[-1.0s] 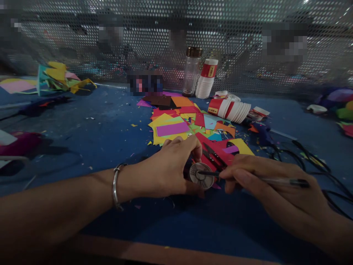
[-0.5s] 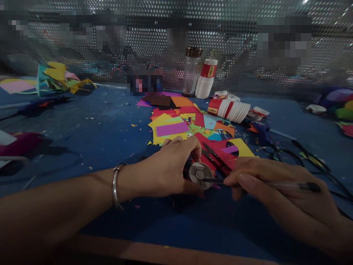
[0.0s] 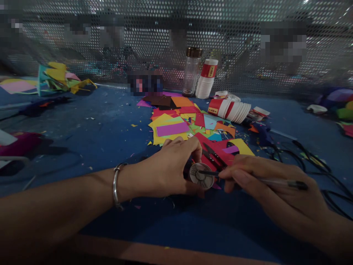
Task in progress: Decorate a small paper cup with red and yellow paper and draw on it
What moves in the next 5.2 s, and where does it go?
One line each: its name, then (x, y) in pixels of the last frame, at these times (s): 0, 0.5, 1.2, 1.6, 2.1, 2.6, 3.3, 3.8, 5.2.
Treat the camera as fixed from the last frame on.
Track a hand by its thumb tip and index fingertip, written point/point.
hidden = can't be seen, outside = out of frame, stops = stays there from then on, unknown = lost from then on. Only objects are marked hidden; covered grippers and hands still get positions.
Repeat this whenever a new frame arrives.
clear pen with black ends: (253, 179) (259, 185) (254, 181) (262, 185) (257, 182) (257, 181) (259, 180) (262, 182) (259, 182)
right hand: (233, 171)/(222, 184) (240, 174)/(237, 196) (235, 174)/(222, 185) (238, 174)/(230, 191) (234, 172)/(224, 185) (238, 172)/(224, 183) (241, 169)/(228, 183) (240, 170)/(230, 187) (239, 172)/(226, 186)

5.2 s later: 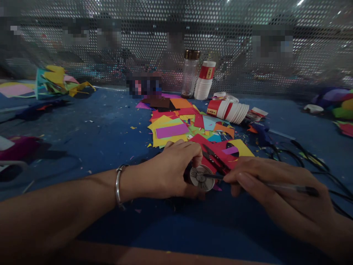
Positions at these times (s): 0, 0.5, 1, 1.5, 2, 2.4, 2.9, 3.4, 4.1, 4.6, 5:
clear pen with black ends: (259, 183) (256, 189) (261, 187) (257, 190) (264, 186) (260, 190) (265, 187) (263, 188) (255, 184) (261, 185) (258, 184)
right hand: (239, 174)/(227, 187) (236, 180)/(223, 194) (239, 175)/(231, 193) (238, 180)/(230, 198) (243, 173)/(236, 192) (240, 180)/(234, 200) (245, 175)/(235, 193) (240, 177)/(229, 191) (234, 174)/(223, 187) (240, 174)/(227, 188) (237, 174)/(228, 188)

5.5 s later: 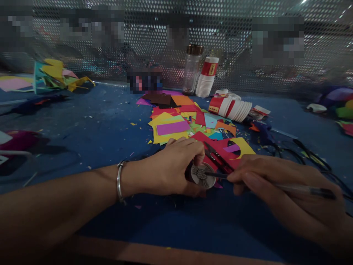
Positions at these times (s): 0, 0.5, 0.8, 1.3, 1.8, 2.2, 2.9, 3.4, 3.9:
clear pen with black ends: (268, 184) (272, 189) (269, 189) (279, 177) (245, 146) (243, 150) (284, 117) (295, 94) (243, 85)
round paper cup bottom with drawn pattern: (203, 175) (203, 176) (203, 176) (202, 176) (208, 160) (208, 161) (240, 123) (268, 102) hidden
left hand: (205, 196)/(196, 168) (204, 195)/(195, 169) (204, 196)/(195, 169) (206, 197)/(196, 168) (202, 169)/(202, 158) (201, 168)/(208, 159) (215, 169)/(225, 145) (215, 169)/(219, 141) (209, 163)/(218, 138)
right hand: (245, 171)/(236, 187) (247, 177)/(238, 197) (243, 177)/(235, 196) (254, 166)/(237, 173) (232, 149)/(222, 146) (228, 155)/(220, 152) (254, 121)/(258, 116) (277, 90)/(277, 92) (231, 91)/(233, 87)

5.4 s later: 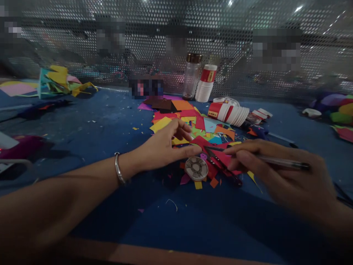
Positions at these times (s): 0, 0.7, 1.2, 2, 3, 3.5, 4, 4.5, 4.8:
clear pen with black ends: (256, 157) (240, 170) (239, 172) (243, 173) (246, 175) (245, 175) (242, 172) (241, 174) (240, 176)
left hand: (201, 151)/(190, 134) (198, 183)/(202, 145) (199, 182)/(203, 147) (199, 184)/(205, 148) (201, 184)/(202, 150) (200, 184)/(201, 153) (201, 184)/(201, 154) stops
right hand: (238, 153)/(232, 166) (225, 166)/(216, 176) (225, 168)/(217, 178) (226, 168)/(219, 179) (229, 170)/(219, 179) (229, 170)/(220, 179) (227, 167)/(220, 176) (226, 170)/(216, 176) (225, 172)/(217, 181)

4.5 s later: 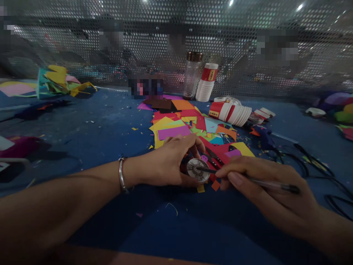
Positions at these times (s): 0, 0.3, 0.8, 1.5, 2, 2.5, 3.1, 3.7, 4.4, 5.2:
clear pen with black ends: (247, 178) (245, 181) (243, 179) (245, 184) (251, 180) (250, 183) (251, 186) (245, 178) (247, 177) (255, 149)
round paper cup bottom with drawn pattern: (198, 170) (198, 170) (198, 171) (198, 170) (197, 170) (198, 170) (198, 170) (198, 170) (198, 170) (198, 155)
left hand: (204, 187)/(203, 158) (204, 188)/(202, 157) (204, 188)/(204, 157) (203, 188)/(203, 157) (202, 187)/(201, 157) (202, 187)/(202, 157) (202, 189)/(201, 158) (201, 187)/(202, 157) (202, 188)/(202, 157) (200, 164)/(202, 130)
right hand: (230, 174)/(219, 180) (229, 175)/(220, 186) (226, 174)/(214, 181) (228, 177)/(217, 185) (232, 171)/(221, 180) (230, 175)/(220, 183) (232, 177)/(221, 187) (228, 173)/(216, 180) (231, 170)/(219, 178) (236, 151)/(229, 148)

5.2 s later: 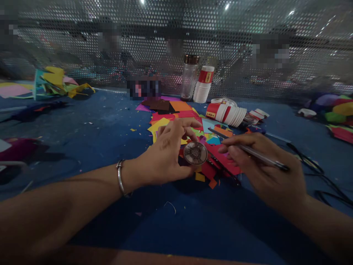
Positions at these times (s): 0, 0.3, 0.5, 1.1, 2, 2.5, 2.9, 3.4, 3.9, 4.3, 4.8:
clear pen with black ends: (247, 148) (237, 145) (237, 146) (307, 82) (236, 96) (237, 96) (239, 92) (268, 145) (246, 166) (238, 170) (245, 174)
round paper cup bottom with drawn pattern: (195, 154) (202, 160) (205, 164) (257, 94) hidden hidden hidden (264, 112) stops
round paper cup bottom with drawn pattern: hidden hidden hidden hidden (224, 100) (224, 100) (220, 97) (197, 163) (200, 166) stops
left hand: (197, 163)/(199, 130) (192, 167)/(219, 147) (195, 170)/(225, 155) (199, 160)/(215, 134) (194, 160)/(210, 136) (194, 158)/(211, 134) (185, 141)/(187, 119) (194, 148)/(187, 135) (204, 180)/(199, 144) (204, 182)/(201, 145) (204, 183)/(200, 147)
right hand: (230, 150)/(224, 147) (217, 152)/(218, 146) (217, 152)/(218, 150) (274, 90)/(280, 84) (225, 99)/(226, 94) (227, 93)/(228, 90) (220, 103)/(223, 101) (244, 139)/(236, 150) (229, 161)/(223, 170) (222, 165)/(215, 173) (227, 167)/(220, 176)

